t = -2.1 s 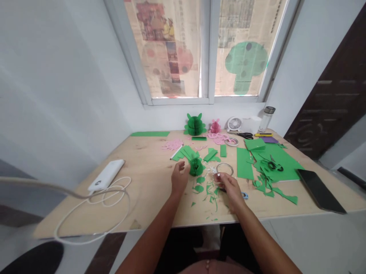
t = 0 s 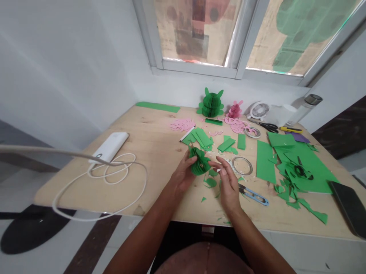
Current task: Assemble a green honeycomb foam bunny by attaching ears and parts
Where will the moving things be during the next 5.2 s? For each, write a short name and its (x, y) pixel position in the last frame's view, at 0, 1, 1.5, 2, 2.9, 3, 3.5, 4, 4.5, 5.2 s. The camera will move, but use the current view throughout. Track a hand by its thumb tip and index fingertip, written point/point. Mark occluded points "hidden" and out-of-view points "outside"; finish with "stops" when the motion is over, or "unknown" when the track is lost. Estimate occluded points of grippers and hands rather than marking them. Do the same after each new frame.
green honeycomb foam bunny: (199, 161) (198, 167) (204, 171) (200, 174) (191, 171) (191, 171) (192, 170) (192, 170) (191, 169) (199, 177)
small white piece of tape: hidden hidden (250, 178) (225, 179) (237, 144) (235, 145) (232, 142) (232, 141) (246, 151) hidden
left hand: (197, 157)/(197, 148) (203, 170)/(195, 151) (202, 175)/(187, 153) (203, 181)/(188, 157) (191, 174)/(178, 156) (191, 174)/(179, 156) (190, 172)/(180, 156) (190, 172)/(180, 156) (191, 171)/(180, 155) (198, 177)/(187, 158)
right hand: (222, 169)/(217, 158) (251, 181)/(243, 171) (254, 177)/(243, 173) (230, 178)/(220, 172) (236, 145)/(236, 150) (234, 145)/(235, 149) (230, 141)/(232, 145) (230, 141)/(232, 146) (249, 148)/(239, 145) (236, 179)/(219, 167)

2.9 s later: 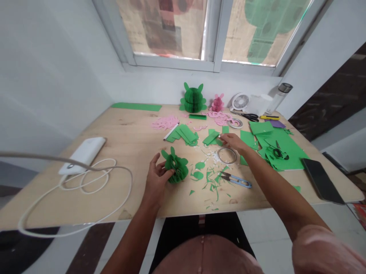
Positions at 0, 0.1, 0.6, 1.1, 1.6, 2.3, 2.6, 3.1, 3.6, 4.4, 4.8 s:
green honeycomb foam bunny: (176, 167) (176, 167) (176, 166) (176, 166) (175, 164) (182, 172) (182, 172) (182, 171) (184, 171) (184, 170) (185, 167)
left hand: (175, 170)/(161, 154) (175, 169)/(161, 154) (174, 168)/(163, 154) (174, 167)/(162, 154) (174, 166)/(163, 153) (180, 171)/(170, 155) (179, 171)/(170, 155) (180, 170)/(169, 153) (182, 169)/(171, 152) (182, 164)/(170, 149) (183, 165)/(169, 148)
right hand: (219, 136)/(219, 141) (217, 136)/(218, 140) (214, 134)/(216, 137) (213, 133)/(216, 138) (226, 137)/(218, 135) (213, 166)/(196, 158) (212, 170)/(195, 160) (204, 178)/(190, 163) (206, 175)/(195, 158) (205, 171)/(195, 154) (208, 167)/(198, 151)

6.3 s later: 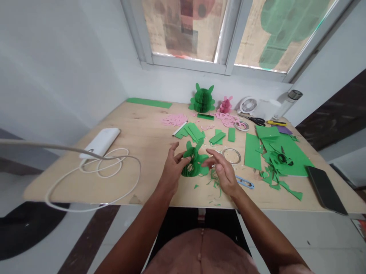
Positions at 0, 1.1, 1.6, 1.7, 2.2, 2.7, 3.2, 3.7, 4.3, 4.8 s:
left hand: (192, 157)/(179, 143) (192, 158)/(181, 145) (192, 158)/(180, 145) (192, 158)/(180, 145) (190, 158)/(182, 146) (190, 156)/(190, 151) (189, 154)/(195, 151) stops
right hand: (217, 166)/(207, 151) (214, 173)/(204, 153) (213, 174)/(201, 155) (212, 173)/(201, 154) (218, 173)/(208, 153) (221, 170)/(214, 149) (214, 179)/(209, 156) (214, 174)/(211, 153) (213, 171)/(210, 152) (216, 171)/(213, 153)

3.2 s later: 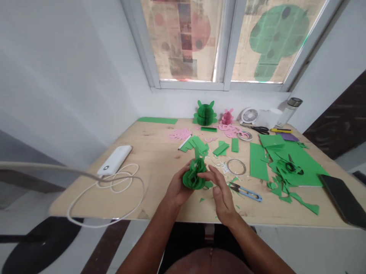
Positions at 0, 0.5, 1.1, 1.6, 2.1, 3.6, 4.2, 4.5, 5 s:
left hand: (193, 166)/(198, 163) (195, 165)/(197, 159) (195, 166)/(196, 159) (197, 167)/(198, 160) (198, 168)/(199, 161) (198, 167)/(198, 164) (198, 180)/(195, 173) (200, 180)/(199, 177) (197, 179)/(197, 178)
right hand: (215, 189)/(210, 167) (215, 185)/(211, 164) (214, 182)/(212, 164) (218, 182)/(214, 164) (213, 184)/(207, 166) stops

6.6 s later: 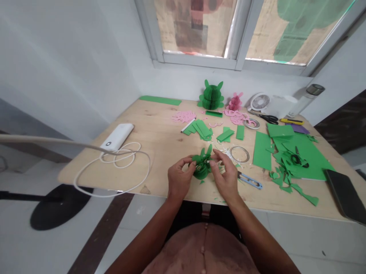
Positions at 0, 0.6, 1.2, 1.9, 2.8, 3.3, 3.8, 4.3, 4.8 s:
green honeycomb foam bunny: (201, 164) (202, 168) (203, 171) (203, 171) (202, 176) (205, 178) (205, 176) stops
left hand: (195, 163)/(196, 161) (199, 165)/(201, 164) (200, 165)/(203, 165) (201, 167)/(203, 167) (203, 170)/(203, 171) (204, 171)/(202, 172) (206, 187)/(208, 172) (205, 182)/(207, 174) (204, 179)/(207, 172)
right hand: (212, 162)/(212, 151) (204, 162)/(209, 165) (204, 163)/(209, 166) (205, 163)/(208, 165) (207, 167)/(210, 173) (207, 168)/(210, 174) (211, 168)/(213, 173) (217, 171)/(218, 176) (217, 172)/(216, 175)

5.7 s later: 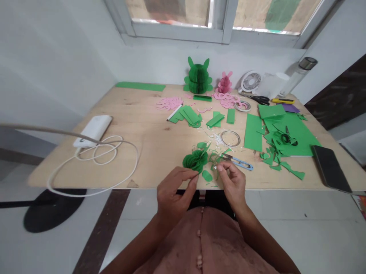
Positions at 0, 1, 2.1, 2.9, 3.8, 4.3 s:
small green foam ear piece: (207, 176) (207, 176) (210, 176) (210, 182) (211, 170) (211, 167)
small white piece of tape: (216, 167) (217, 188) (226, 175) hidden hidden hidden
left hand: (195, 177)/(199, 173) (216, 187)/(214, 190) (210, 186)/(213, 179) (206, 185)/(210, 183) (187, 167)/(189, 152) (193, 172)/(193, 154)
right hand: (218, 167)/(217, 170) (227, 182)/(219, 177) (229, 178)/(228, 177) (220, 182)/(220, 168) (211, 168)/(218, 152) (212, 165)/(219, 151)

